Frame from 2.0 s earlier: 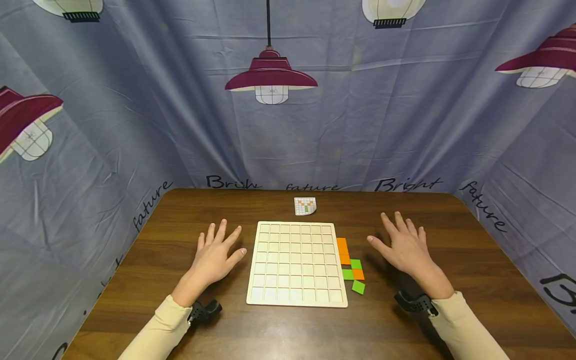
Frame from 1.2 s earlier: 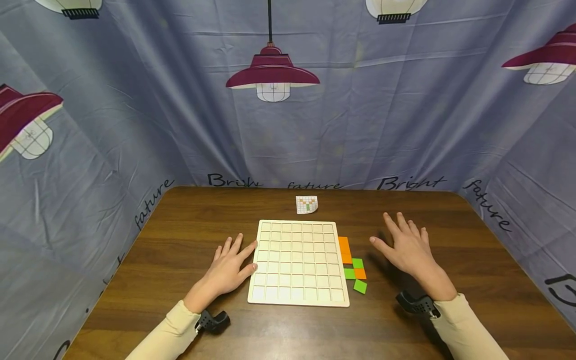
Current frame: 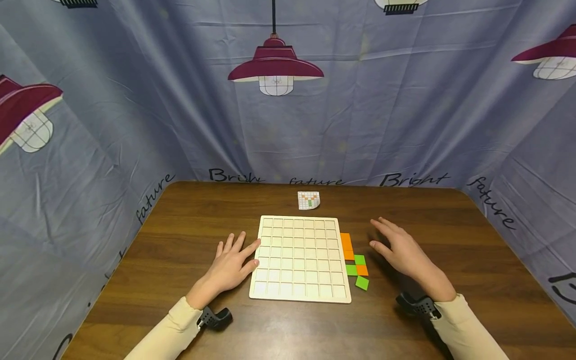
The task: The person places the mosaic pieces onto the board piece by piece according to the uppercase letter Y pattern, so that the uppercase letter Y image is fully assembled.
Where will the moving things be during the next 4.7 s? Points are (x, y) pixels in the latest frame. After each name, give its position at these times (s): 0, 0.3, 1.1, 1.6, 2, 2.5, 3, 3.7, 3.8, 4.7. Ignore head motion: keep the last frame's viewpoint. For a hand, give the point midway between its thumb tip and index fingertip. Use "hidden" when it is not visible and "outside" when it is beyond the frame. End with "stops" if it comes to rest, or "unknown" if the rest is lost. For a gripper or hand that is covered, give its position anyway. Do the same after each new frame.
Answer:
right hand: (378, 233) (371, 238) (363, 253) (364, 253) (363, 254) (362, 257) (363, 258) (362, 257) (362, 258) (360, 254)

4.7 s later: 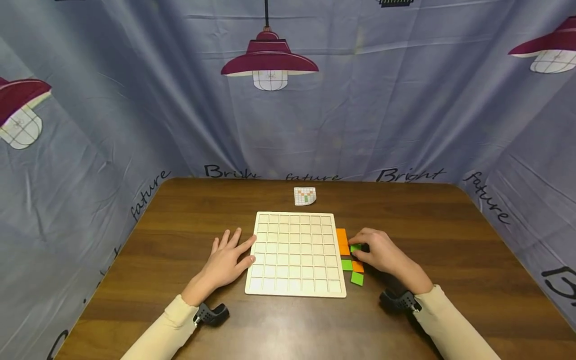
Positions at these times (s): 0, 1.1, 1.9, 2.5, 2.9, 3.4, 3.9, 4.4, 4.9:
green square tile: (356, 249) (302, 259) (294, 269) stops
right hand: (355, 250) (303, 261) (294, 272) (295, 273) (297, 273) (297, 272) (296, 271) (296, 271) (299, 267)

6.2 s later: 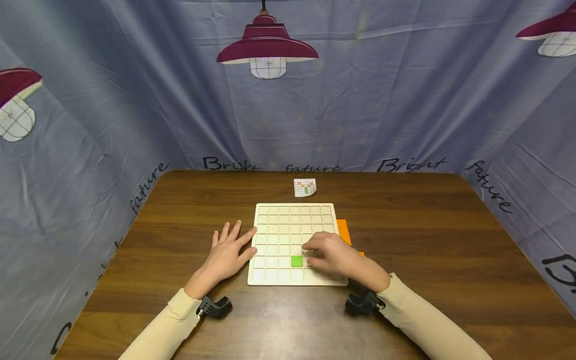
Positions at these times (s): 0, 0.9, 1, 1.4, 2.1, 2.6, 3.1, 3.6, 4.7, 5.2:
green square tile: (348, 255) (348, 255) (348, 255) (348, 255) (347, 255) (348, 254) (348, 255) (349, 254) (338, 247) (322, 242)
right hand: (311, 255) (347, 252) (347, 252) (348, 254) (349, 255) (349, 255) (348, 255) (349, 255) (339, 248) (323, 243)

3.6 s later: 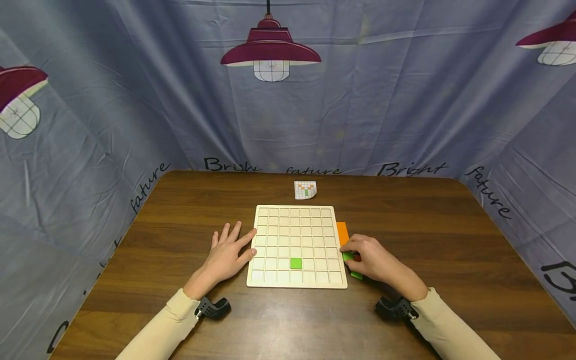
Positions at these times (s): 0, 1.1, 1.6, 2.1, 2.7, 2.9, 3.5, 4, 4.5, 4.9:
green square tile: (348, 257) (338, 249) (322, 244) (308, 245) (297, 248) stops
right hand: (349, 258) (339, 250) (322, 246) (310, 246) (299, 248) stops

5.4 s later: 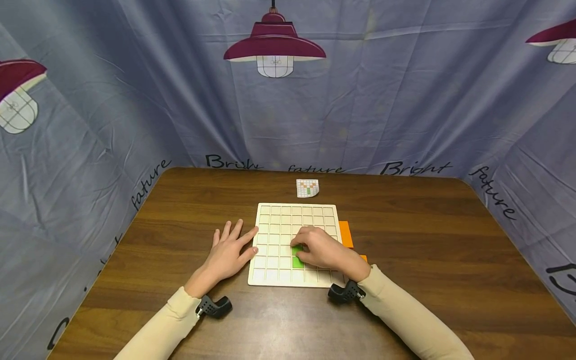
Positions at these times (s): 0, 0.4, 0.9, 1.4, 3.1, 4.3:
right hand: (300, 250) (299, 250) (299, 249) (300, 248) (362, 260) (358, 270)

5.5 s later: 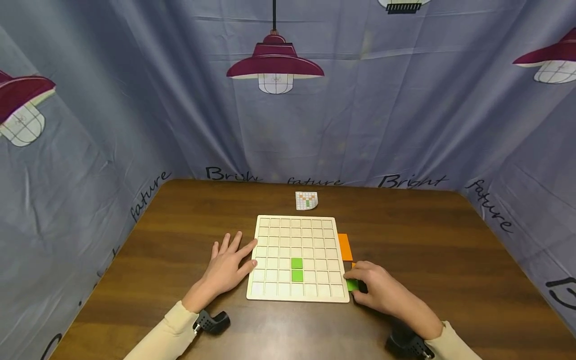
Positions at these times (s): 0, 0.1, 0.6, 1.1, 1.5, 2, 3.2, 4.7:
green square tile: (352, 285) (353, 285) (353, 284) (356, 280) (346, 271) (322, 257) (298, 246) (296, 251)
right hand: (354, 287) (354, 286) (354, 287) (356, 283) (347, 273) (325, 259) (300, 247) (299, 251)

